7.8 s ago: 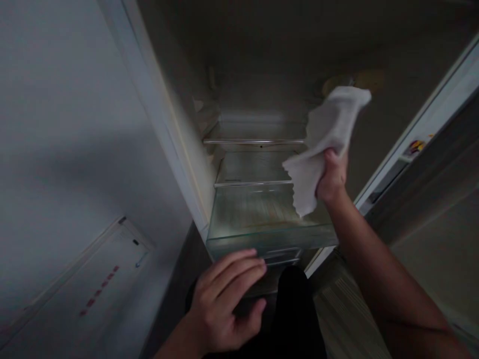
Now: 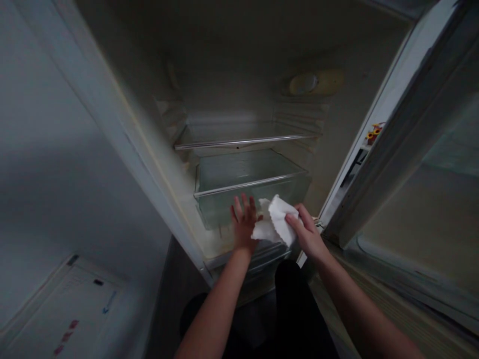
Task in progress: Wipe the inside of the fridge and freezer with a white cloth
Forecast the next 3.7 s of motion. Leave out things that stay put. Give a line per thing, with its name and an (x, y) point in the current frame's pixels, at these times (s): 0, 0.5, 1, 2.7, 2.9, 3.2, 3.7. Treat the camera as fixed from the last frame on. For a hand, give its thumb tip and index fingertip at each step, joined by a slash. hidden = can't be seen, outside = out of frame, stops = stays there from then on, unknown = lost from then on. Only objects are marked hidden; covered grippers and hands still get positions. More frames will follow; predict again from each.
white cloth: (276, 221) (276, 245) (247, 230) hidden hidden (282, 196) (229, 215)
left hand: (261, 217)/(255, 199) (271, 233)/(278, 215) (255, 219)/(253, 219) (192, 252)/(186, 246) (209, 231)/(189, 219) (213, 231)/(203, 218) (210, 234)/(204, 220)
right hand: (287, 214)/(290, 219) (277, 227)/(278, 235) (251, 259)/(248, 251) unknown

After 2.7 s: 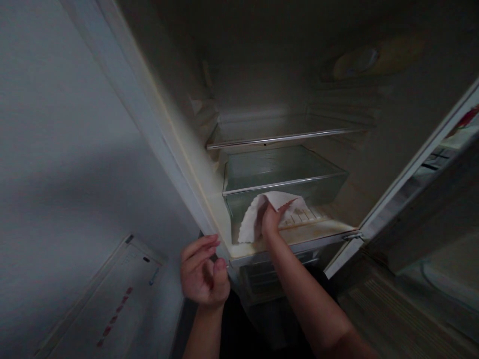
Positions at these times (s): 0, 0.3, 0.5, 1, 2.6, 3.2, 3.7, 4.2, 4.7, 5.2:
white cloth: hidden hidden (314, 198) (255, 215) hidden outside outside outside outside outside
left hand: (221, 255)/(215, 248) (236, 231)/(219, 220) (239, 231)/(232, 220) (237, 233)/(232, 220) (385, 328)/(397, 326) outside outside/(445, 318) outside (451, 351)/(415, 309) outside/(469, 323)

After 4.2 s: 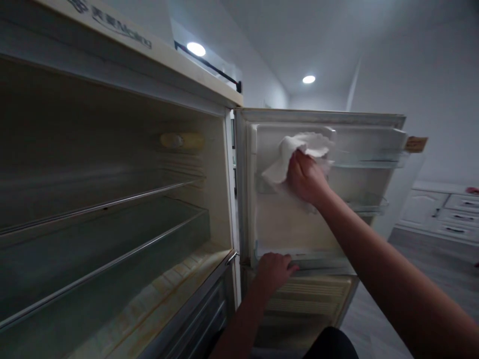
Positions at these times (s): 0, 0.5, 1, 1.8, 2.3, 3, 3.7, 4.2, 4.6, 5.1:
white cloth: (273, 232) (243, 187) (246, 176) (246, 187) (257, 186) (245, 183) (236, 191) (265, 189) (283, 197) (245, 154)
fridge door with clear shelves: (318, 194) (332, 208) (325, 200) (332, 206) (328, 203) (326, 202) (329, 203) (325, 203) (325, 202) (318, 198)
left hand: (299, 270)/(288, 266) (282, 299)/(269, 287) (297, 277)/(285, 272) (290, 285)/(277, 279) (288, 283)/(277, 278) (293, 279)/(281, 277) (288, 285)/(276, 283) (290, 283)/(277, 280) (290, 283)/(278, 280) (293, 277)/(281, 275)

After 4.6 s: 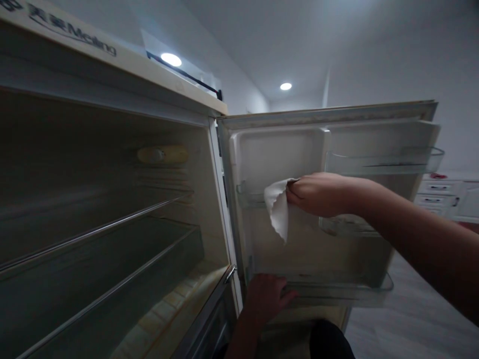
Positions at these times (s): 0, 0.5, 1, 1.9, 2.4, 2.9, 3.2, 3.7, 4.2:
white cloth: (280, 204) (234, 165) (263, 166) (288, 178) (267, 187) (246, 190) (249, 236) (247, 251) (277, 230)
fridge door with clear shelves: (322, 204) (312, 201) (315, 204) (322, 205) (316, 200) (319, 199) stops
right hand: (291, 201)/(290, 205) (231, 178)/(235, 171) (276, 163)/(262, 154) (288, 175)/(294, 172) (266, 182)/(257, 180) (261, 195)/(248, 191) (249, 243)/(234, 238) (252, 229)/(243, 222) (281, 192)/(263, 199)

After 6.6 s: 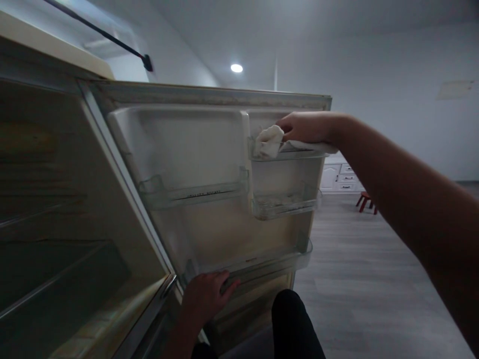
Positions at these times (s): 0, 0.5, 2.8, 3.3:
white cloth: (275, 142) hidden hidden (261, 151)

